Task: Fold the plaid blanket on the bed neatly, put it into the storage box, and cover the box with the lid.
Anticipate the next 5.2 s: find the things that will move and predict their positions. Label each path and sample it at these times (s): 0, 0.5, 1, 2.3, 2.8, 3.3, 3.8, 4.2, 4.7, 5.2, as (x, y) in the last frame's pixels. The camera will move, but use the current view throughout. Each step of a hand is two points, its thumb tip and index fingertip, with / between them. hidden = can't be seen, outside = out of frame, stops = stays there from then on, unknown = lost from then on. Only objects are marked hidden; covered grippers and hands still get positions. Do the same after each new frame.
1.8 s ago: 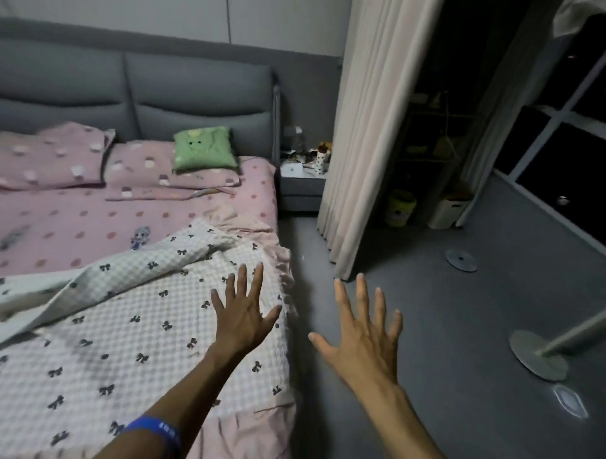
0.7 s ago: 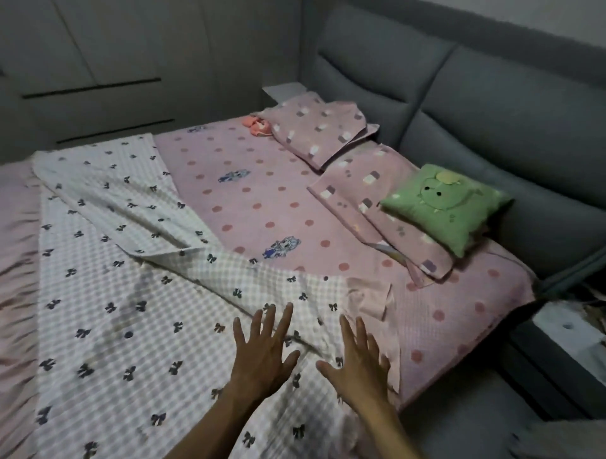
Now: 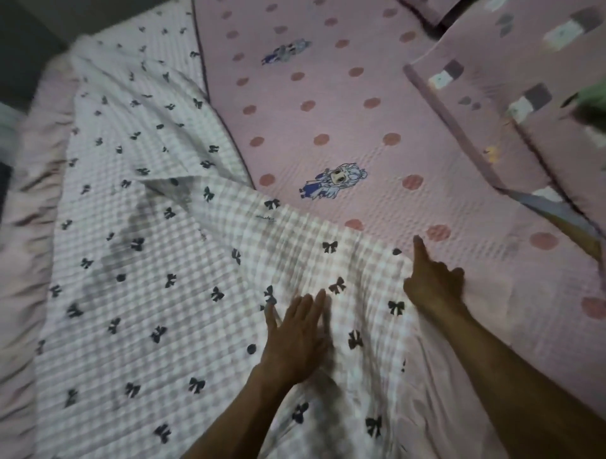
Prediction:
plaid blanket with bows and pink ruffle: (189, 256) (159, 263) (139, 290) (178, 286) (178, 304) (166, 312) (157, 261) (184, 264) (195, 266) (194, 262)
left hand: (329, 331)/(319, 286) (108, 448)/(131, 388) outside outside outside outside outside (77, 449)/(65, 400) (48, 399)/(57, 392) (41, 381)/(50, 363)
right hand: (410, 281)/(417, 241) outside/(145, 456) outside outside outside outside (175, 457)/(194, 400) (183, 417)/(168, 360) (185, 388)/(197, 354) (163, 335)/(184, 296)

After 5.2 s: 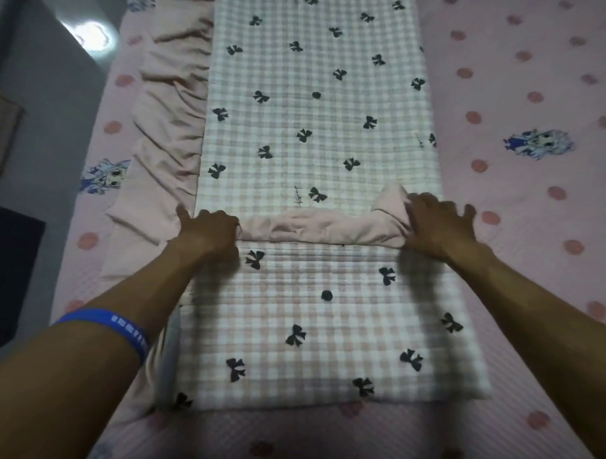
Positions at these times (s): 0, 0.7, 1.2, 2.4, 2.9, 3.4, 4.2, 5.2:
plaid blanket with bows and pink ruffle: (308, 180) (313, 176) (313, 193) outside (299, 352) (307, 226) (314, 271) outside
left hand: (233, 246)/(233, 231) (237, 220)/(231, 197) (281, 394)/(265, 340) outside outside (219, 257)/(232, 216) (262, 442)/(257, 391) outside
right hand: (393, 237)/(412, 205) (404, 225)/(412, 201) (380, 375)/(368, 313) outside outside/(566, 447) (412, 266)/(407, 226) outside/(373, 398) outside

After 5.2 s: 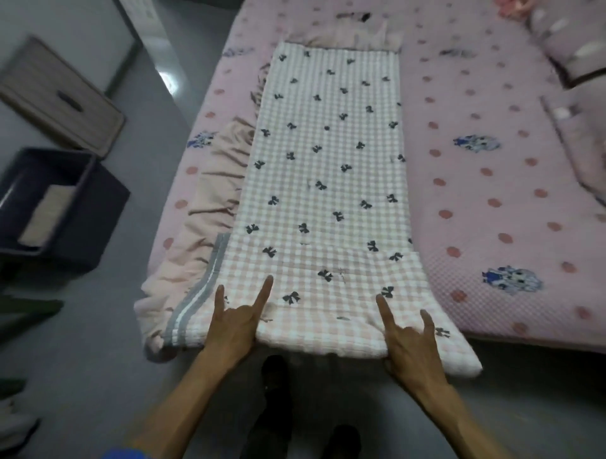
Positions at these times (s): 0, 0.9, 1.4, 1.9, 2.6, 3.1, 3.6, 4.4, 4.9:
plaid blanket with bows and pink ruffle: (317, 213) (324, 178) (323, 182) (318, 195) (313, 247) (317, 202) (322, 200) (318, 203) (310, 230)
left hand: (249, 322)/(266, 272) (275, 177)/(283, 150) (269, 265)/(281, 229) (269, 283)/(290, 241) (262, 350)/(270, 301) (267, 223)/(274, 199) (286, 185)/(293, 164) (273, 280)/(293, 240) (276, 295)/(280, 251)
right hand: (391, 357)/(384, 295) (373, 178)/(367, 158) (350, 260)/(347, 233) (374, 284)/(359, 246) (384, 354)/(380, 304) (400, 224)/(389, 196) (370, 184)/(370, 165) (395, 278)/(372, 247) (383, 310)/(377, 266)

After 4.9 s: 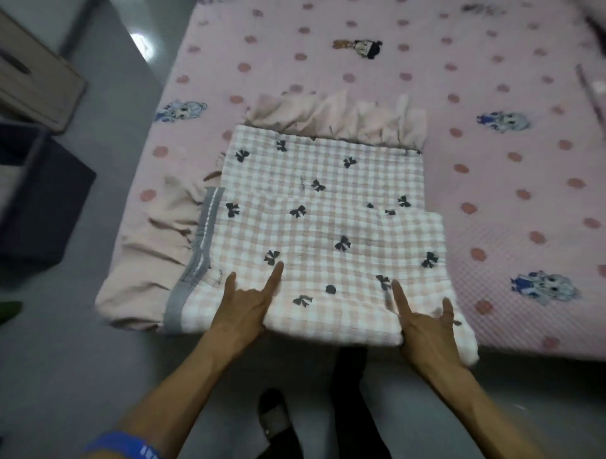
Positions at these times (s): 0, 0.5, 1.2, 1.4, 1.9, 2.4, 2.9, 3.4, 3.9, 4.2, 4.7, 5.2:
plaid blanket with bows and pink ruffle: (312, 237) (318, 305) (317, 229) (315, 226) (311, 230) (268, 222) (268, 216) (263, 140) outside (306, 174) (314, 210) (315, 188)
left hand: (269, 320)/(274, 267) (252, 321)/(273, 256) (307, 237)/(316, 191) (307, 233)/(315, 190) (310, 229)/(311, 184) (234, 243)/(173, 230) (231, 242)/(177, 231) (216, 135)/(199, 127) outside (288, 307)/(303, 268) (307, 249)/(310, 214) (295, 154)/(282, 135)
right hand: (406, 341)/(400, 284) (453, 337)/(436, 260) (380, 218)/(399, 186) (373, 218)/(391, 186) (379, 214)/(391, 186) (228, 211)/(181, 199) (212, 209)/(186, 202) (241, 77)/(230, 80) outside (409, 255)/(385, 240) (372, 235)/(357, 209) (334, 158)/(336, 150)

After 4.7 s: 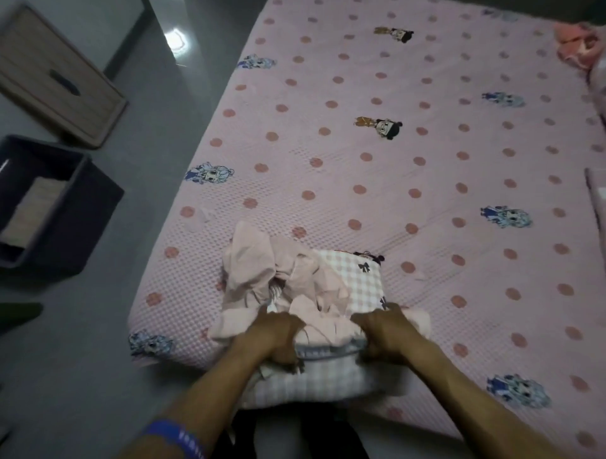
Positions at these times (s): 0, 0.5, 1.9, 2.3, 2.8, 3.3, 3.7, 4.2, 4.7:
plaid blanket with bows and pink ruffle: (312, 322) (318, 285) (313, 290) (313, 292) (314, 288) (318, 294) (321, 298) (320, 295) (149, 283)
left hand: (301, 365)/(309, 321) (304, 259)/(295, 236) (235, 235)/(224, 231) (265, 246)/(264, 248) (298, 263)/(289, 239) (291, 276)/(261, 255) (295, 277)/(261, 255) (295, 269)/(271, 244) (83, 262)/(60, 234)
right hand: (357, 359)/(350, 325) (339, 252)/(343, 242) (340, 267)/(333, 248) (339, 266)/(334, 248) (335, 265)/(331, 246) (356, 285)/(378, 263) (353, 286)/(378, 261) (354, 282)/(373, 248) (177, 245)/(204, 186)

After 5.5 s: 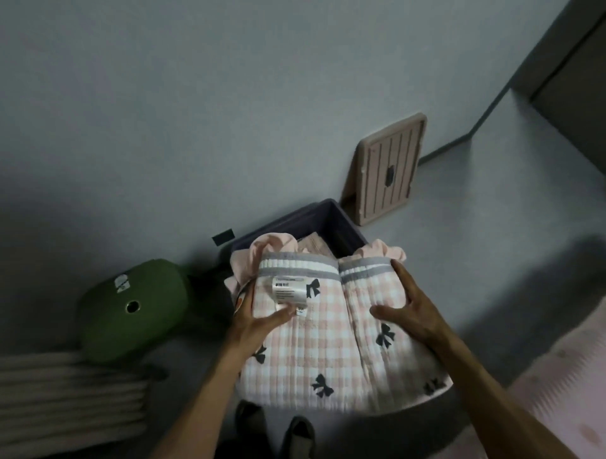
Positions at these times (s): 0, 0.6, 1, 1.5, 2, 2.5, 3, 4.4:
plaid blanket with bows and pink ruffle: (331, 331) (295, 234) (307, 262) (305, 262) (307, 263) (312, 244) (312, 244) hidden
pink ribbed storage box lid: (389, 170) (389, 170) (389, 170) (389, 170) (389, 170) (389, 170) (392, 163) (328, 245)
left hand: (295, 303)/(268, 271) (274, 233)/(250, 230) (282, 263)/(274, 264) (300, 270)/(286, 253) (305, 270)/(287, 255) (351, 197)/(338, 176) (375, 183)/(364, 162) (313, 235)/(296, 226)
right hand: (368, 303)/(389, 255) (312, 221)/(315, 196) (321, 246)/(322, 228) (317, 260)/(314, 247) (318, 259)/(316, 247) (361, 184)/(362, 169) (374, 144)/(372, 132) (341, 173)/(345, 162)

